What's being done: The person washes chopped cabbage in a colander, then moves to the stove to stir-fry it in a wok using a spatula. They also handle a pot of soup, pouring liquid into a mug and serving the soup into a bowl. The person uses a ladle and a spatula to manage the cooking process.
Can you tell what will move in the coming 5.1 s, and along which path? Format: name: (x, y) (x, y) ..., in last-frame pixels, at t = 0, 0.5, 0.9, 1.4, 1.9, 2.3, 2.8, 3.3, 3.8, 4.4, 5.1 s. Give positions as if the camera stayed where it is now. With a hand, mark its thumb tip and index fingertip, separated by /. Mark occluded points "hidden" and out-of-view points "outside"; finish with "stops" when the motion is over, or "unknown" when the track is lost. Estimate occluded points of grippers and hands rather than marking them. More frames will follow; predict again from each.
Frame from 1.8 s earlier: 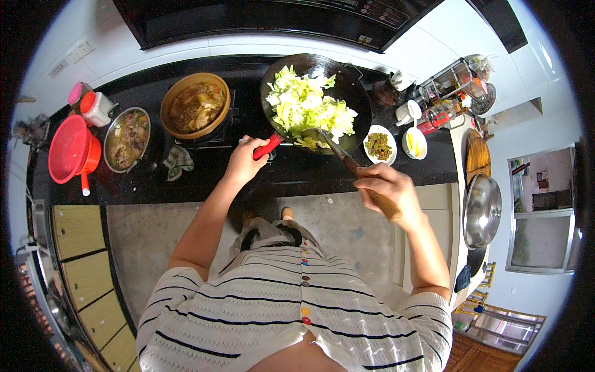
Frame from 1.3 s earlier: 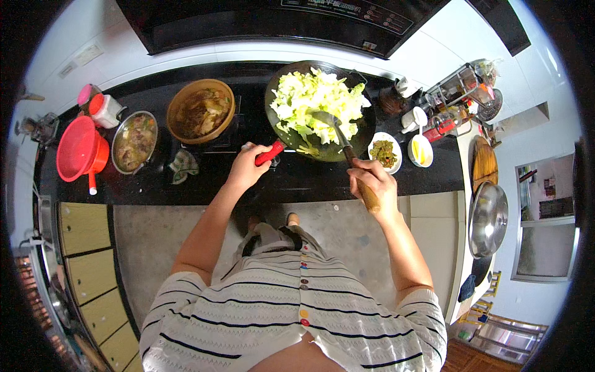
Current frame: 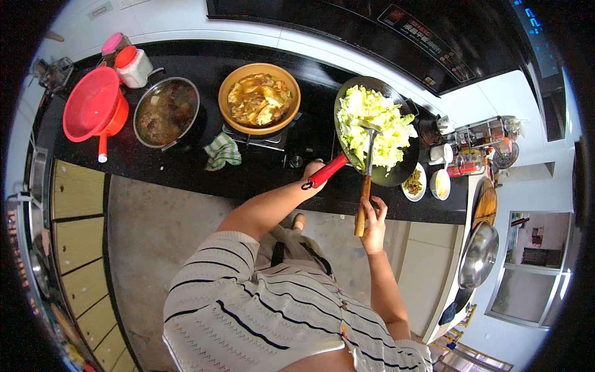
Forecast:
green and white checked cloth: (222, 152) (222, 152) (226, 146) (145, 259) (92, 313) (75, 301) (64, 268) (96, 238) (179, 96) (219, 66) (216, 69)
pinkish-beige rag: hidden hidden hidden (40, 246) (40, 246) (46, 249) (32, 238) (115, 271) (219, 220) (266, 167) (252, 159)
left hand: (332, 165)/(323, 171) (299, 188)/(303, 177) (239, 160)/(233, 147) (153, 255)/(151, 252) (88, 308)/(91, 311) (75, 297)/(77, 299) (61, 258)/(63, 258) (97, 224)/(103, 222) (186, 83)/(196, 76) (226, 56)/(231, 53) (221, 61)/(227, 57)
right hand: (361, 217)/(364, 200) (361, 215)/(373, 195) (377, 224)/(384, 202) (166, 241)/(160, 235) (59, 266)/(51, 246) (54, 251)/(48, 243) (40, 232)/(42, 231) (139, 275)/(146, 253) (259, 223)/(276, 205) (271, 152)/(279, 160) (233, 164)/(257, 157)

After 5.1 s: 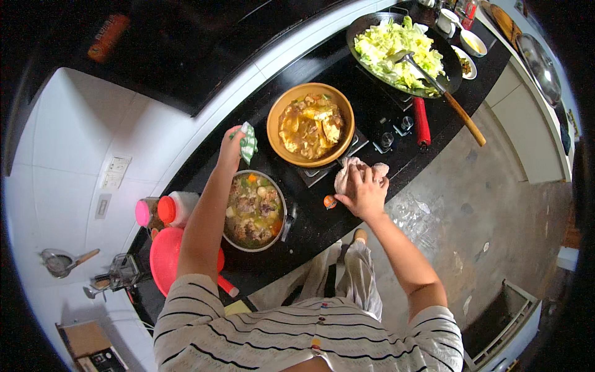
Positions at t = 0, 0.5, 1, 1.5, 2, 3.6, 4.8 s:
tan clay pot of stew: (311, 125) (310, 124) (309, 124) (313, 131) (405, 222) (525, 337) (523, 322)
green and white checked cloth: (248, 142) (261, 125) (262, 124) (260, 129) (319, 171) (531, 318) (527, 306)
pinkish-beige rag: (358, 174) (360, 140) (356, 139) (364, 145) (434, 233) (508, 353) (509, 335)
left hand: (244, 133)/(242, 126) (261, 118)/(263, 110) (262, 113)/(270, 109) (259, 122)/(268, 112) (314, 158)/(325, 142) (531, 314)/(529, 315) (526, 304)/(524, 305)
right hand: (343, 192)/(356, 169) (367, 133)/(371, 119) (361, 130)/(361, 119) (369, 140)/(366, 127) (440, 225)/(440, 204) (507, 353)/(507, 351) (508, 336)/(506, 335)

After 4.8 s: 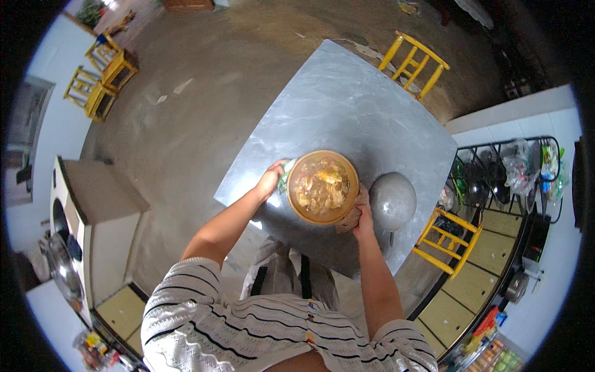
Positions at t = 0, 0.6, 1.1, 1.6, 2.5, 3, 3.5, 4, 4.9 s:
tan clay pot of stew: (323, 187) (351, 220) (351, 220) (351, 220) (351, 220) (351, 220) (351, 220) hidden hidden
green and white checked cloth: (284, 176) (252, 313) outside outside outside stops
pinkish-beige rag: (354, 210) (303, 270) (236, 365) outside outside stops
left hand: (283, 172)/(291, 162) (245, 305)/(238, 307) outside outside outside outside outside outside outside
right hand: (359, 204)/(357, 196) (301, 264)/(304, 238) (231, 369)/(219, 360) outside outside outside outside outside outside

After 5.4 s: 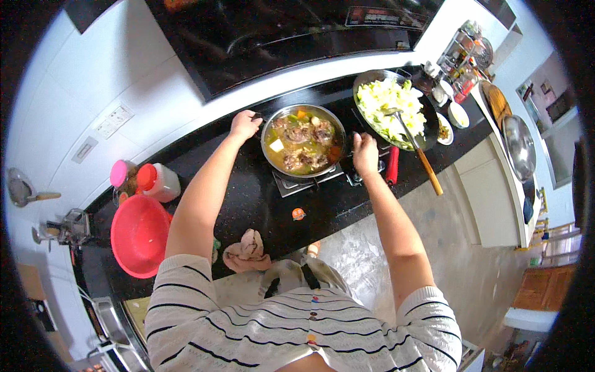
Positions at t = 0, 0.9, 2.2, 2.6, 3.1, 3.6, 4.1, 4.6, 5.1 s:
round metal stove knob: (356, 178) (363, 174) (361, 166) (359, 169) (356, 173) stops
left hand: (263, 119)/(258, 118) (270, 178)/(262, 169) (352, 252)/(344, 250) (358, 250)/(351, 248) (363, 251)/(356, 247) (368, 239)/(363, 234) (373, 239)/(368, 234) (368, 243)/(363, 238) (366, 252)/(361, 247)
right hand: (357, 135)/(360, 137) (352, 174)/(364, 172) (362, 171)/(362, 155) (360, 173)/(360, 159) (356, 176)/(357, 162) (356, 179)/(356, 166) (356, 176)/(356, 164) (361, 182)/(363, 160) (378, 167)/(383, 159)

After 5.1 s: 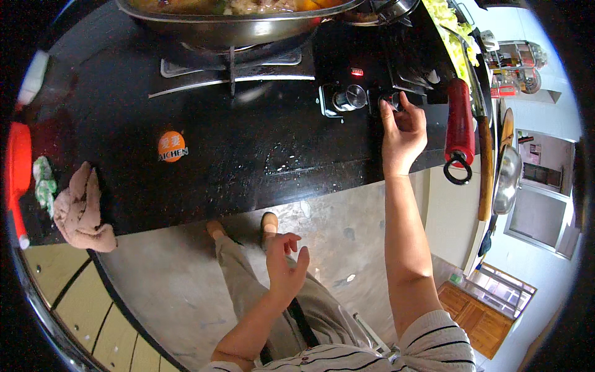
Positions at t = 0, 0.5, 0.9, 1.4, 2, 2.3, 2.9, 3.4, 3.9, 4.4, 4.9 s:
metal spatula with wooden handle: (483, 121) (483, 121) (483, 121) (483, 121) (483, 121) (483, 121) (483, 121) (483, 121) (492, 125) (557, 140) (536, 97)
chopped cabbage: (453, 33) (453, 33) (453, 33) (453, 33) (453, 33) (453, 33) (453, 33) (453, 33) (453, 33) (480, 44) (437, 32)
round metal stove knob: (351, 98) (351, 98) (351, 98) (351, 98) (351, 98) (351, 98) (351, 98) (339, 94) (329, 95) (298, 95) hidden
left hand: (304, 249)/(297, 239) (304, 245)/(297, 238) (308, 247)/(302, 238) (311, 249)/(299, 238) (310, 259)/(285, 228) (304, 260)/(276, 231) (295, 259)/(288, 240) (356, 109)/(332, 81) (342, 101)/(328, 83) (353, 99)/(339, 62) (414, 112)/(408, 81)
right hand: (383, 105)/(398, 98) (382, 111)/(395, 97) (386, 114)/(395, 95) (392, 110)/(402, 93) (396, 109)/(407, 91) (394, 110)/(411, 87) (380, 193)/(394, 176) (449, 203)/(456, 196) (450, 172)/(466, 158) (534, 170)/(543, 162) (547, 83)/(545, 89)

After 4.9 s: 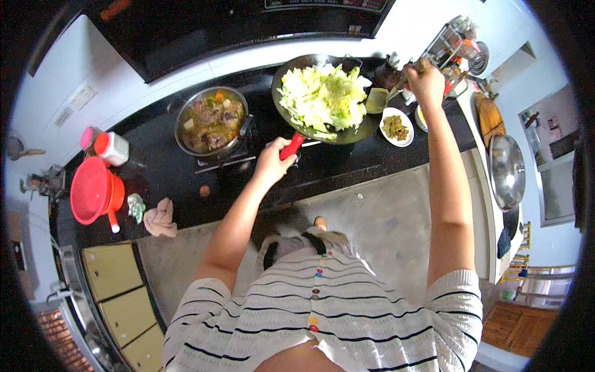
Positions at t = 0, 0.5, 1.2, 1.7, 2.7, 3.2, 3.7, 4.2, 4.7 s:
metal spatula with wooden handle: (398, 88) (379, 109) (373, 137) (410, 86) (394, 115) (369, 119) (370, 114) (373, 121) (363, 117)
left hand: (293, 157)/(287, 144) (284, 158)/(280, 144) (290, 157)/(285, 143) (288, 157)/(283, 143) (283, 151)/(282, 146) (296, 160)/(292, 146) (296, 165)/(294, 152) (298, 169)/(297, 153) (253, 157)/(255, 150)
right hand: (405, 66)/(413, 71) (384, 126)/(382, 120) (382, 164)/(377, 154) (411, 74)/(416, 77) (406, 147)/(403, 137) (385, 141)/(380, 133) (384, 145)/(380, 136) (391, 149)/(381, 140) (379, 146)/(370, 140)

